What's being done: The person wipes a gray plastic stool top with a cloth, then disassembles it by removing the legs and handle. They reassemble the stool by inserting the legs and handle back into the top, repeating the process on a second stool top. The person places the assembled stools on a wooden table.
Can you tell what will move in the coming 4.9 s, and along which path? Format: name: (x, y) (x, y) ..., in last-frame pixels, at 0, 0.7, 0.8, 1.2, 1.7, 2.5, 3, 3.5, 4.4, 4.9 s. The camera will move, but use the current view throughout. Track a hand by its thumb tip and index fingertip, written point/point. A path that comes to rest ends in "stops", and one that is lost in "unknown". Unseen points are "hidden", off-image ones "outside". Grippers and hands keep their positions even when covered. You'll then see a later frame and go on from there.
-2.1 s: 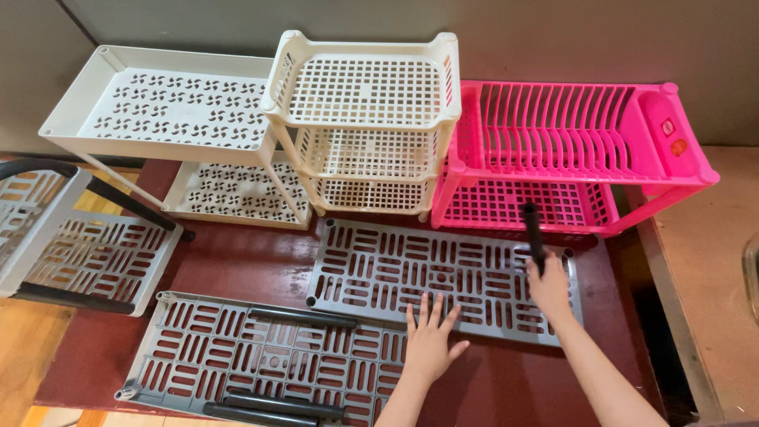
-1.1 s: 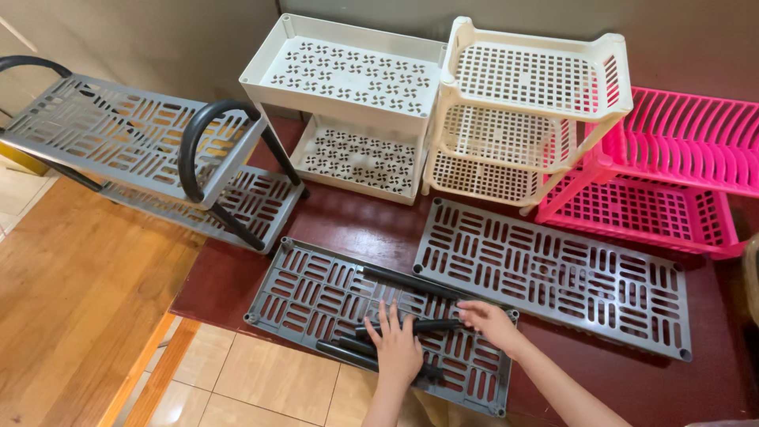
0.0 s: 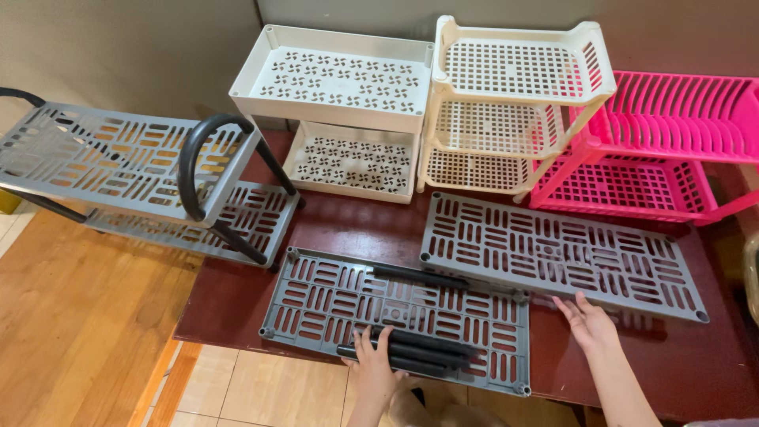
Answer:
gray slotted shelf panel: (550, 253) (598, 262) (592, 262) (521, 282) (495, 279) (493, 269) (457, 275) (450, 294) stops
straight black leg tube: (425, 342) (481, 324) (481, 324) (481, 324) (481, 324) (481, 324) hidden hidden hidden hidden
left hand: (407, 374)/(389, 325) (451, 354)/(429, 308) (451, 336)/(419, 297) (362, 278)/(359, 265) (345, 274)/(347, 264) (332, 251)/(332, 259) (325, 267)/(322, 251) (322, 281)/(321, 269) (318, 293)/(317, 266) (351, 286)/(320, 257)
right hand: (581, 289)/(578, 284) (643, 283)/(652, 265) (634, 284)/(643, 264) (572, 291)/(569, 272) (597, 328)/(597, 326) (647, 287)/(646, 274) (606, 304)/(610, 298) (587, 319)/(588, 314) (580, 323)/(586, 309) (583, 325)/(594, 295)

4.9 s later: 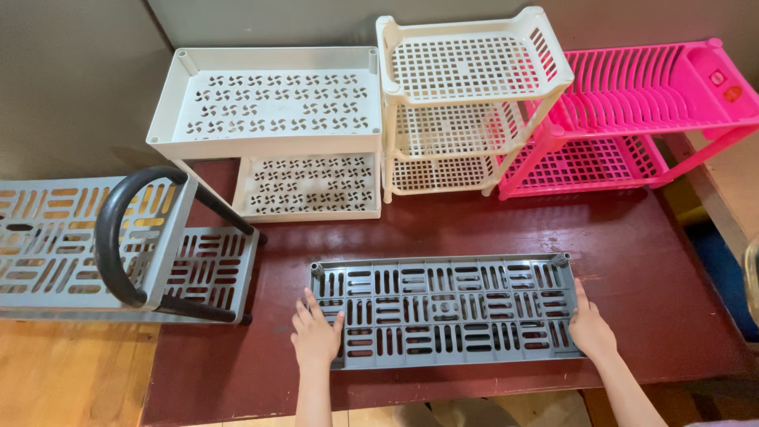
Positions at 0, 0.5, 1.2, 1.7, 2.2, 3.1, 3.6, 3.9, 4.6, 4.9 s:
gray slotted shelf panel: (445, 308) (446, 299) (671, 309) outside outside outside outside outside outside outside
gray slotted shelf panel: (445, 318) (448, 311) (723, 332) outside outside outside outside outside outside outside
left hand: (342, 314)/(304, 290) (322, 310)/(318, 309) (447, 282)/(449, 268) (622, 330)/(614, 323) (695, 345)/(681, 336) outside outside outside outside outside
right hand: (575, 309)/(580, 278) (582, 296)/(573, 290) outside outside outside outside outside outside outside outside

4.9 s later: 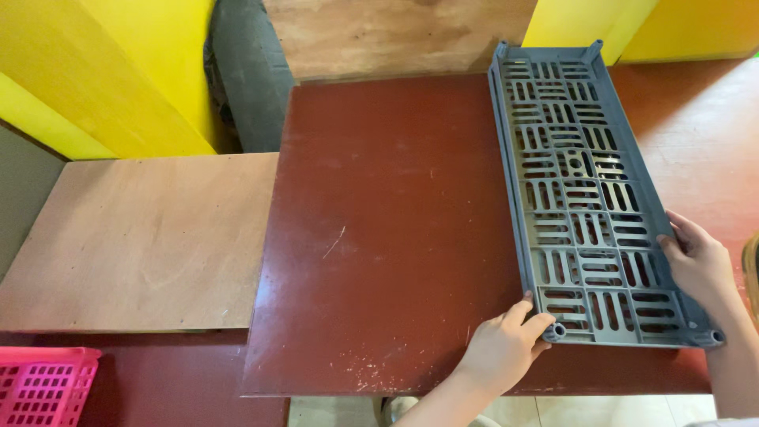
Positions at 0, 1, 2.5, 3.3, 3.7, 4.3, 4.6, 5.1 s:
gray slotted shelf panel: (578, 178) (642, 187) (743, 189) outside outside outside hidden hidden
gray slotted shelf panel: (569, 185) (631, 193) (724, 199) outside outside outside hidden hidden
left hand: (545, 347)/(548, 319) (558, 345)/(554, 290) (549, 331)/(546, 294) (551, 327)/(558, 282) (539, 347)/(536, 291) (396, 370)/(371, 319) (338, 417)/(309, 362) outside
right hand: (663, 237)/(665, 213) (729, 259)/(734, 235) (703, 319)/(702, 291) (742, 313)/outside (542, 298)/(543, 262) (455, 324)/(454, 284) (348, 365)/(340, 312) outside

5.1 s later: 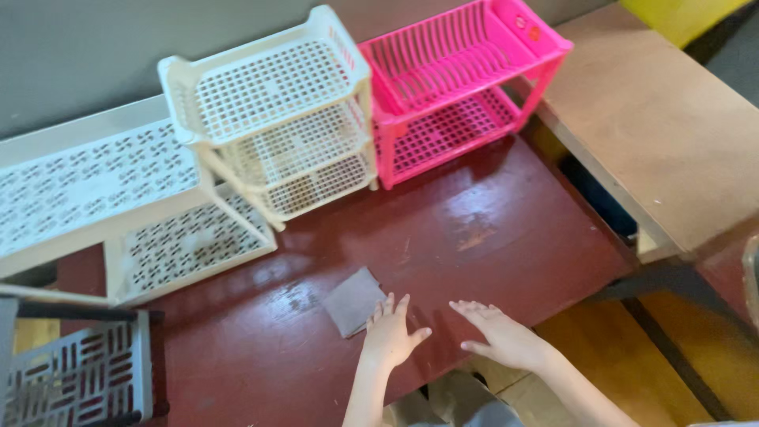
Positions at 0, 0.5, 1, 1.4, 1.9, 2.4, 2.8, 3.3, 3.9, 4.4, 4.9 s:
folded gray cloth: (355, 301) (355, 301) (351, 315) (347, 294) (270, 320) stops
gray two-tier plastic rack: (69, 368) (69, 368) outside outside (31, 317) (78, 328) (85, 299) (83, 305) (104, 303) (122, 298) (144, 282)
curved black handle: hidden outside outside (18, 282) (187, 257) (238, 252) (235, 236) (219, 241) (271, 230) (245, 231) (270, 216)
left hand: (429, 333)/(404, 295) (266, 311)/(200, 310) (76, 370)/(43, 383) (140, 339)/(141, 339) (261, 304)/(263, 294) (317, 301)/(322, 294) (98, 380)/(103, 370) (115, 354)/(66, 363) (77, 383)/(53, 406) outside outside
right hand: (463, 347)/(454, 302) (387, 334)/(375, 302) (372, 323)/(360, 297) (318, 323)/(313, 293) (248, 339)/(247, 271) (271, 332)/(275, 311) (276, 311)/(290, 296) (294, 311)/(301, 299) (296, 306)/(304, 296) (329, 302)/(331, 288) (360, 288)/(362, 275)

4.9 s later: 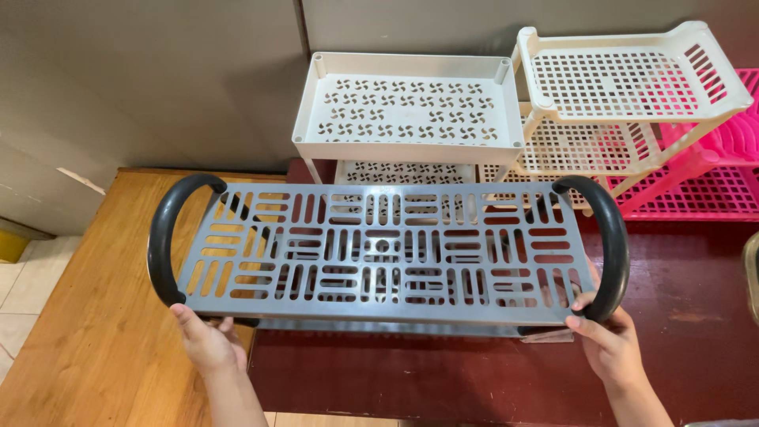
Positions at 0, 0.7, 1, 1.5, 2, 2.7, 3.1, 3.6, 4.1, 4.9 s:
gray two-tier plastic rack: (382, 249) (474, 251) (530, 253) (573, 257) (577, 259) (586, 263) (590, 264) (590, 264) (572, 258) (590, 261)
curved black handle: (614, 237) (738, 246) outside outside outside outside outside stops
curved black handle: (161, 228) (264, 214) (325, 212) (370, 212) (374, 214) (374, 212) (375, 206) (388, 218) (386, 203) (532, 221)
left hand: (170, 311)/(186, 294) (271, 291)/(278, 277) (334, 285)/(341, 282) (396, 277)/(373, 269) (399, 276)/(385, 271) (393, 271)/(372, 255) (400, 273)/(372, 249) (412, 277)/(380, 250) (401, 224)/(390, 210) (513, 269)/(511, 239)
right hand: (572, 321)/(580, 309) (671, 319)/(678, 313) (735, 316)/(741, 305) outside outside outside (698, 314)/(696, 292) (491, 295)/(498, 248) (486, 294)/(511, 234) (549, 266)/(549, 242)

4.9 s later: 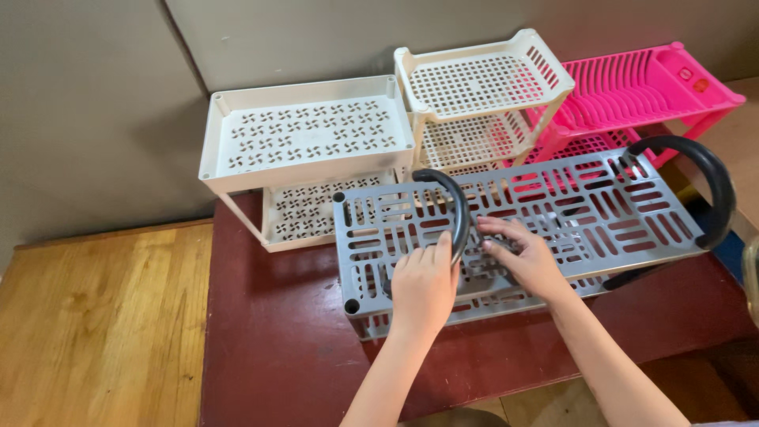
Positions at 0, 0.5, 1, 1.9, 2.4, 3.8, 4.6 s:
curved black handle: (712, 170) (712, 170) (697, 163) (694, 153) (693, 149) (668, 129) (563, 211)
curved black handle: (459, 213) (500, 244) (500, 244) (500, 244) (500, 244) (500, 244) (507, 227)
left hand: (454, 258)/(444, 232) (575, 279)/(567, 237) (567, 274)/(590, 232) (567, 271)/(591, 227) (565, 262)/(587, 225) (602, 252)/(582, 224) (504, 259)/(521, 233)
right hand: (483, 249)/(477, 228) (680, 213)/(705, 196) (683, 198)/(696, 204) (684, 190)/(695, 200) (685, 189)/(696, 207) (673, 177)/(672, 180) (551, 221)/(569, 208)

